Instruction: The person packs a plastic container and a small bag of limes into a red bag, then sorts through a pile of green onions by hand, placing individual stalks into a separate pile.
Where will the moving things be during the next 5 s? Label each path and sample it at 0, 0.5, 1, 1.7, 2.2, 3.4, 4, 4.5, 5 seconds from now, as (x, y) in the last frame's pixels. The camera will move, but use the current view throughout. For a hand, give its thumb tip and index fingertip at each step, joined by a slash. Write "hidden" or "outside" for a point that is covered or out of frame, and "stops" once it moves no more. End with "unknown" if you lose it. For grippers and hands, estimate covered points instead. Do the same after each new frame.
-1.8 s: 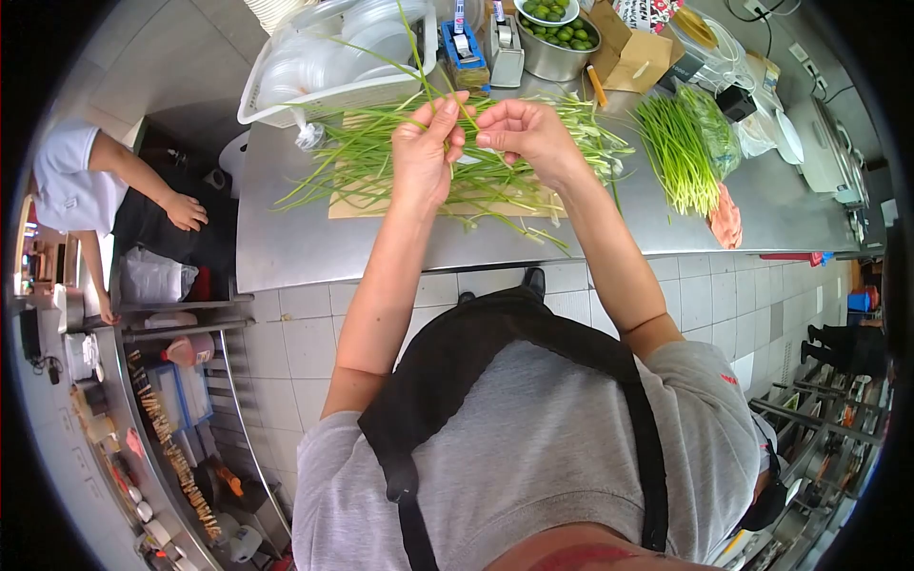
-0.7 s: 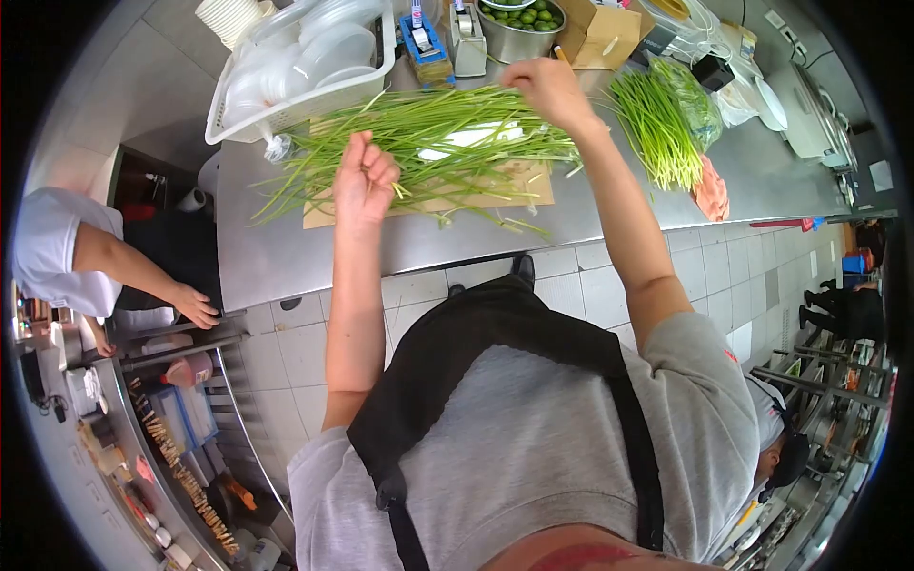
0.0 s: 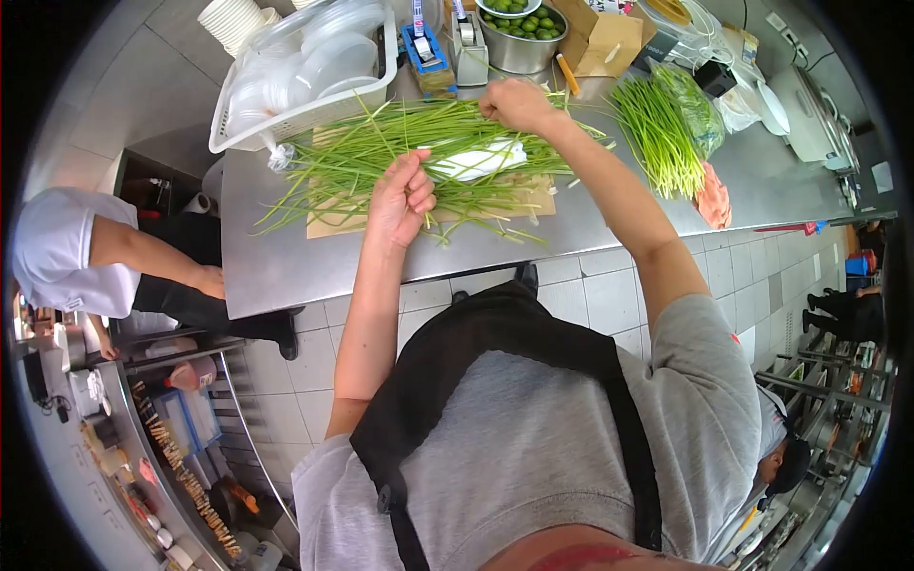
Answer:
small bunch of green onions: (407, 178) (409, 164) (408, 131) (389, 170) hidden (396, 175) (380, 189) (383, 163) (385, 156)
green onion stalk: (450, 100) (443, 71) (392, 82) hidden hidden hidden hidden hidden hidden
green onion stalk: hidden hidden hidden hidden (458, 104) outside (444, 96) (369, 154) hidden
left hand: (413, 152)/(424, 151) (396, 136)/(410, 124) (398, 102)/(413, 85) (357, 139)/(381, 134) unknown
right hand: (501, 105)/(491, 107) (490, 73)/(491, 71) (463, 134)/(468, 132) (509, 103)/(498, 104) (505, 101)/(501, 102) (546, 13)/(544, 4) (508, 96)/(509, 93) (417, 151)/(424, 147) (396, 168)/(395, 139)

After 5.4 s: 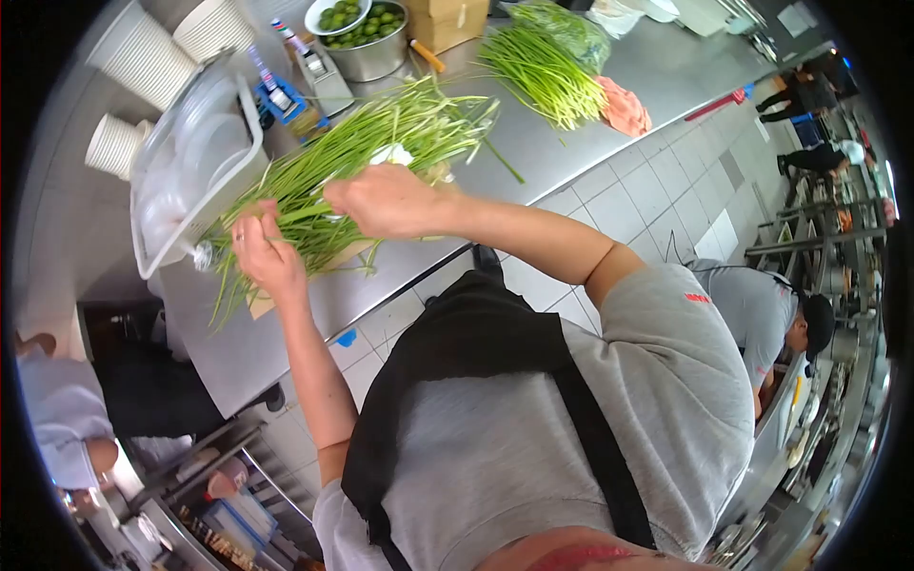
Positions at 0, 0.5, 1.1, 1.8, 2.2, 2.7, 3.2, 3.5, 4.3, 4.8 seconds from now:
small bunch of green onions: (317, 193) (553, 77) hidden hidden hidden hidden hidden hidden hidden hidden
large loose bunch of green onions: (350, 146) (350, 146) (350, 146) (323, 168) (316, 178) (268, 167) (279, 220) stops
green onion stalk: hidden hidden hidden hidden hidden hidden hidden hidden (283, 190) (268, 201)
left hand: (273, 203)/(272, 205) (240, 246)/(237, 242) (398, 261)/(375, 198) (397, 255)/(370, 215) (397, 254)/(369, 214) (393, 254)/(368, 214) (367, 240)/(343, 200) (369, 240)/(346, 202) (361, 246)/(334, 219) (257, 202)/(263, 188)
right hand: (358, 202)/(348, 193) (557, 62)/(563, 50) (400, 74)/(396, 74) (355, 173)/(332, 131) (356, 171)/(341, 139) (341, 143)/(311, 115) (392, 182)/(375, 174) (362, 99)/(355, 97) (333, 168)/(333, 163) (328, 177)/(330, 170)

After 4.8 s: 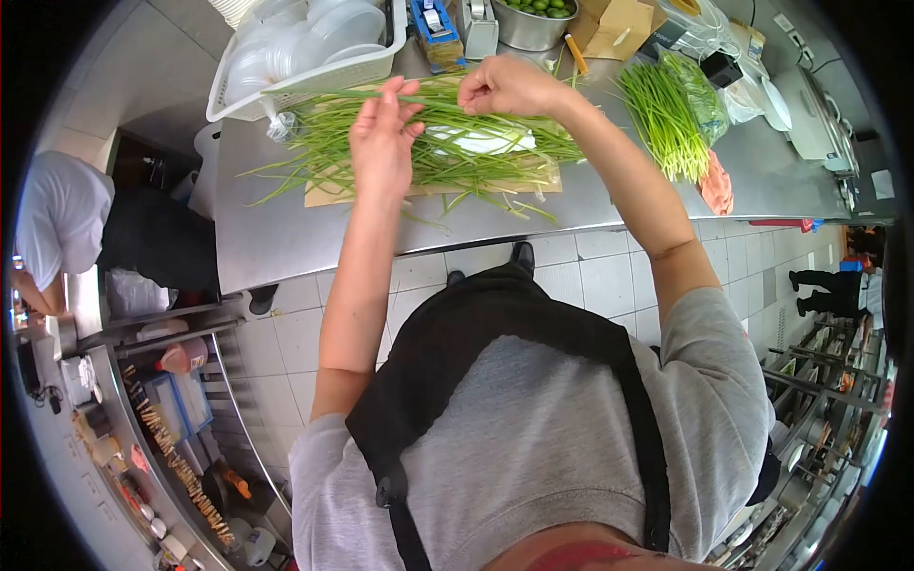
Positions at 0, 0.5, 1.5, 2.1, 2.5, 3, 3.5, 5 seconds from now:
large loose bunch of green onions: (440, 117) (440, 117) (440, 117) (440, 117) (440, 117) (440, 117) (474, 98) (455, 124)
green onion stalk: hidden hidden hidden hidden (451, 20) (449, 41) hidden hidden
left hand: (392, 91)/(400, 83) (321, 97)/(335, 87) (383, 103)/(391, 106) (468, 140)/(469, 113) (467, 25)/(479, 21) (449, 64)/(433, 52) (469, 154)/(472, 105) (465, 113)/(469, 74)
right hand: (469, 107)/(471, 102) (508, 65)/(500, 62) (534, 92)/(525, 94) outside (512, 40)/(513, 32) (509, 54)/(509, 45) (531, 90)/(515, 68) (614, 13)/(615, 9)

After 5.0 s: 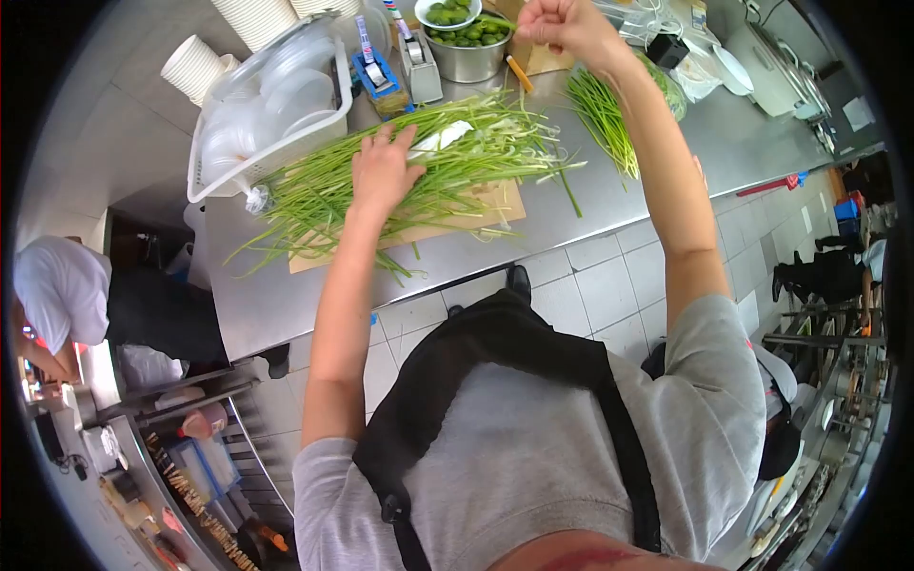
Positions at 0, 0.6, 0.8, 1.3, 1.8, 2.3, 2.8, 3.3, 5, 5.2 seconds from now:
green onion stalk: (468, 14) (377, 111) (369, 116) (339, 121) (429, 125) (413, 159) (451, 169) (476, 121) (366, 127) (357, 149)
green onion stalk: hidden hidden hidden hidden hidden (502, 149) (551, 67) (517, 120) hidden hidden
left hand: (416, 162)/(412, 123) (361, 100)/(376, 99) (367, 106)/(382, 105) (348, 119)/(347, 121) (441, 119)/(456, 121) (417, 150)/(431, 160) (463, 156)/(474, 159) (480, 105)/(488, 104) (365, 115)/(372, 110) (357, 137)/(367, 135)
right hand: (528, 30)/(528, 26) (446, 93)/(451, 93) (425, 106)/(425, 105) (449, 119)/(451, 117) (476, 146)/(476, 145) (541, 161)/(536, 163) (582, 82)/(580, 77) (547, 141)/(547, 137) (500, 99)/(496, 94) (537, 130)/(538, 129)

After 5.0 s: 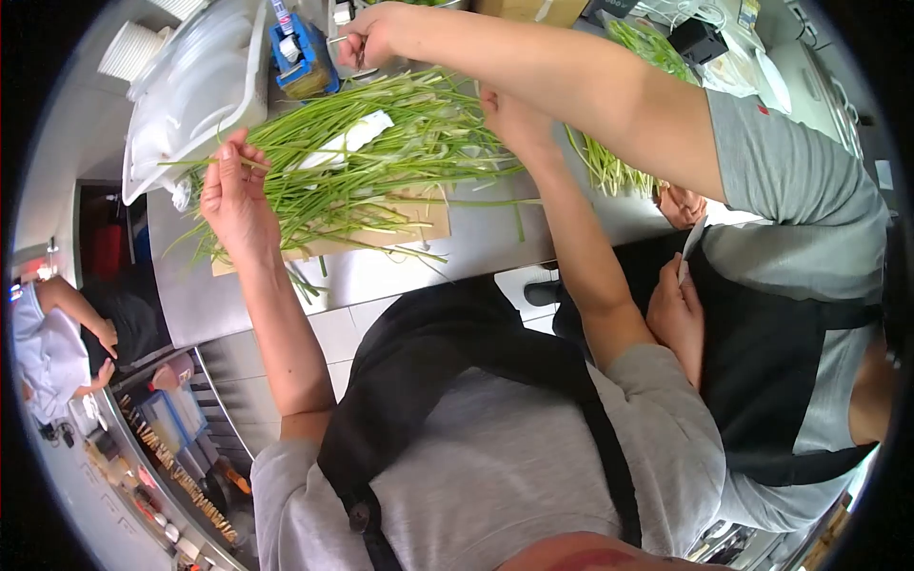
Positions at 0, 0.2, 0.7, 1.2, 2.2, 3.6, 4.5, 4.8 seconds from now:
green onion stalk: (231, 157) (226, 183) (332, 228) (239, 180) (356, 244) (604, 131) hidden hidden
left hand: (227, 145)/(242, 130) (223, 170)/(238, 162) (330, 198)/(349, 197) (227, 162)/(250, 145) (345, 241)/(357, 220) (235, 190)/(239, 193) (294, 235)/(298, 211) (316, 259)/(315, 231)
right hand: (448, 73)/(443, 66) (479, 126)/(480, 125) (365, 228)/(368, 219) (382, 277)/(377, 264) (379, 249)/(379, 243) (591, 157)/(597, 155) (402, 156)/(405, 149) (405, 212)/(406, 207)

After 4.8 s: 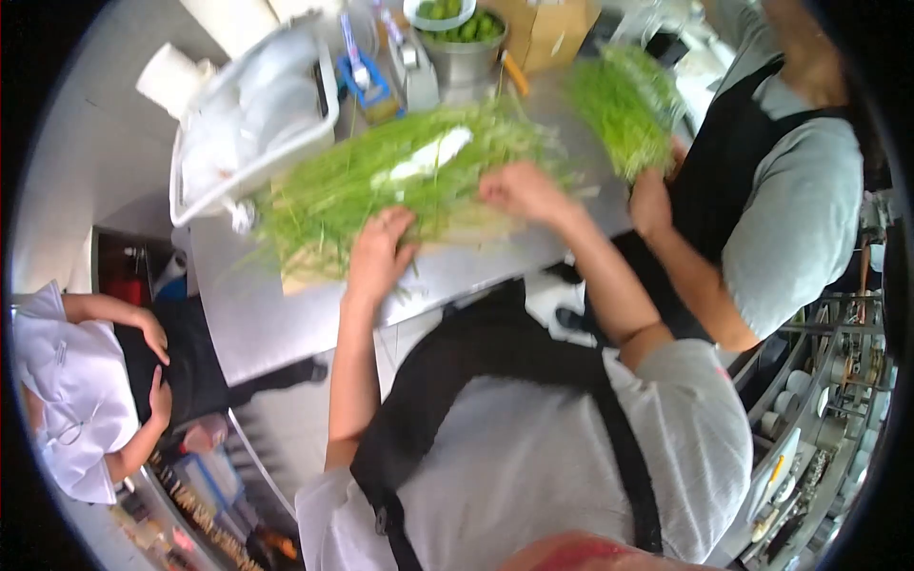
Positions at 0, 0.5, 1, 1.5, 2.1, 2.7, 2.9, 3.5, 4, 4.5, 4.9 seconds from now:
green onion stalk: hidden hidden hidden hidden hidden (486, 131) (474, 73) (401, 174) (413, 173) hidden hidden
left hand: (410, 244)/(411, 216) (424, 249)/(420, 221) (419, 210)/(420, 197) (384, 178)/(387, 171) (395, 261)/(392, 232) (402, 251)/(398, 220) (425, 213)/(427, 187) (400, 166)/(407, 172) (405, 172)/(407, 169) (402, 210)/(390, 190) (411, 224)/(396, 183)
right hand: (490, 194)/(489, 192) (506, 168)/(509, 163) (425, 238)/(406, 217) (474, 159)/(465, 144) (471, 210)/(471, 206) (526, 140)/(520, 134) (536, 115)/(530, 109) (429, 183)/(431, 179) (444, 183)/(449, 184) (506, 131)/(499, 123) (468, 177)/(456, 170)

